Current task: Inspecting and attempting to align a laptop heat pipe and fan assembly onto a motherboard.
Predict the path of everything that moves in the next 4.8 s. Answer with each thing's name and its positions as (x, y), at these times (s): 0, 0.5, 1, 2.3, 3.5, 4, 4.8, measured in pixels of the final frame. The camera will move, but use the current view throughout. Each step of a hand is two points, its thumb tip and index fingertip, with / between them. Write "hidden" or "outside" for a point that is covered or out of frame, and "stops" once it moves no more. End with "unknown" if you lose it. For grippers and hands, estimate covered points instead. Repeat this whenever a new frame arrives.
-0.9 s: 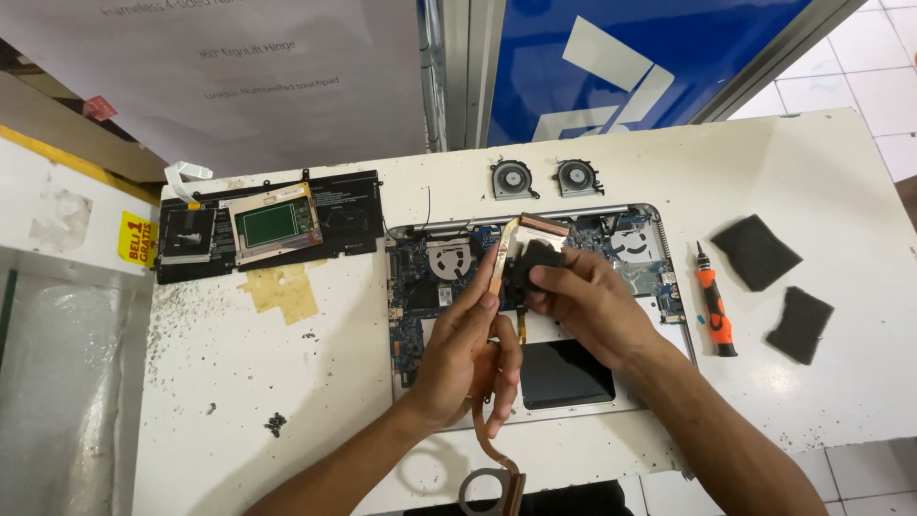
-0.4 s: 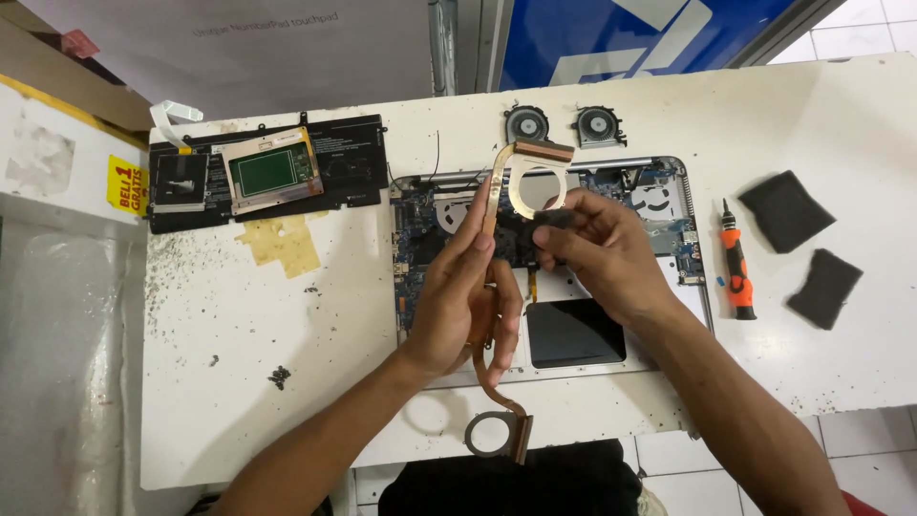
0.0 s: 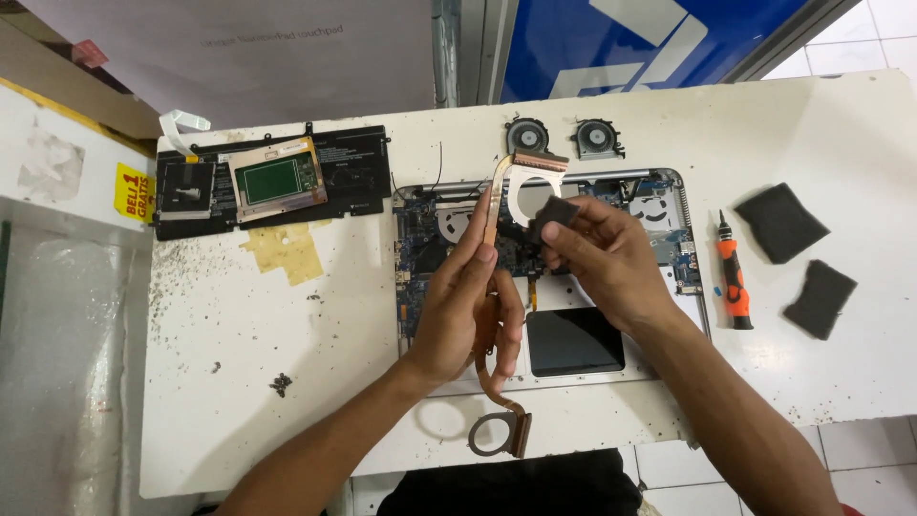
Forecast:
copper heat pipe assembly: (486, 314) (500, 323) (512, 328) stops
left hand: (485, 255)/(491, 184) (506, 261)/(507, 190) (528, 273)/(529, 205) (528, 268)/(532, 204) (523, 271)/(529, 203) (521, 274)/(529, 204) (534, 282)/(541, 207)
right hand: (547, 232)/(543, 218) (548, 242)/(553, 228) (544, 247)/(552, 243) (557, 229)/(555, 229) (573, 223)/(559, 219) (566, 231)/(551, 227) (590, 212)/(574, 207)

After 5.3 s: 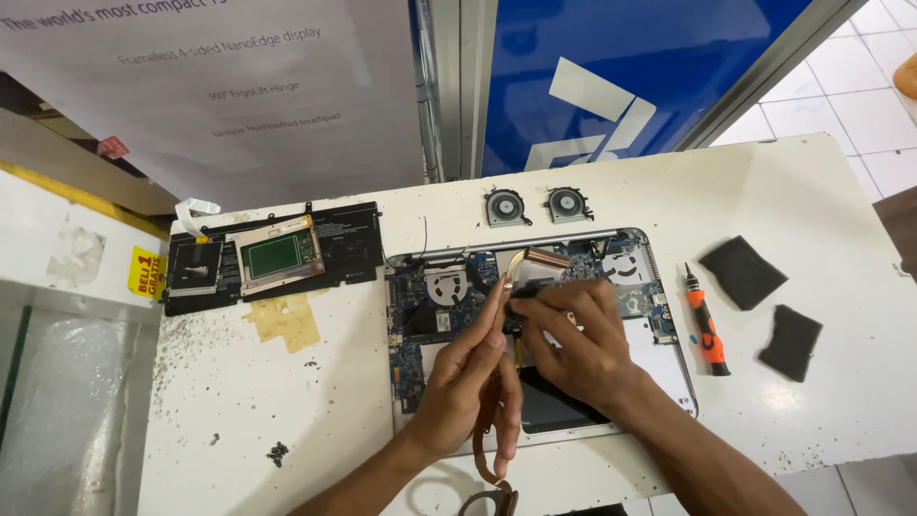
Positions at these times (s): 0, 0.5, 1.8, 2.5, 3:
copper heat pipe assembly: (489, 391) (487, 390) (480, 368) (421, 339) (407, 373)
small black sponge: (527, 297) (561, 282) (545, 287) (515, 301) (499, 322)
left hand: (500, 342)/(502, 276) (494, 341)/(490, 273) (496, 356)/(518, 296) (481, 331)/(477, 295) (458, 316)/(508, 315)
right hand: (530, 303)/(517, 305) (575, 277)/(589, 264) (546, 282)/(546, 303) (522, 295)/(535, 321) (499, 319)/(516, 353)

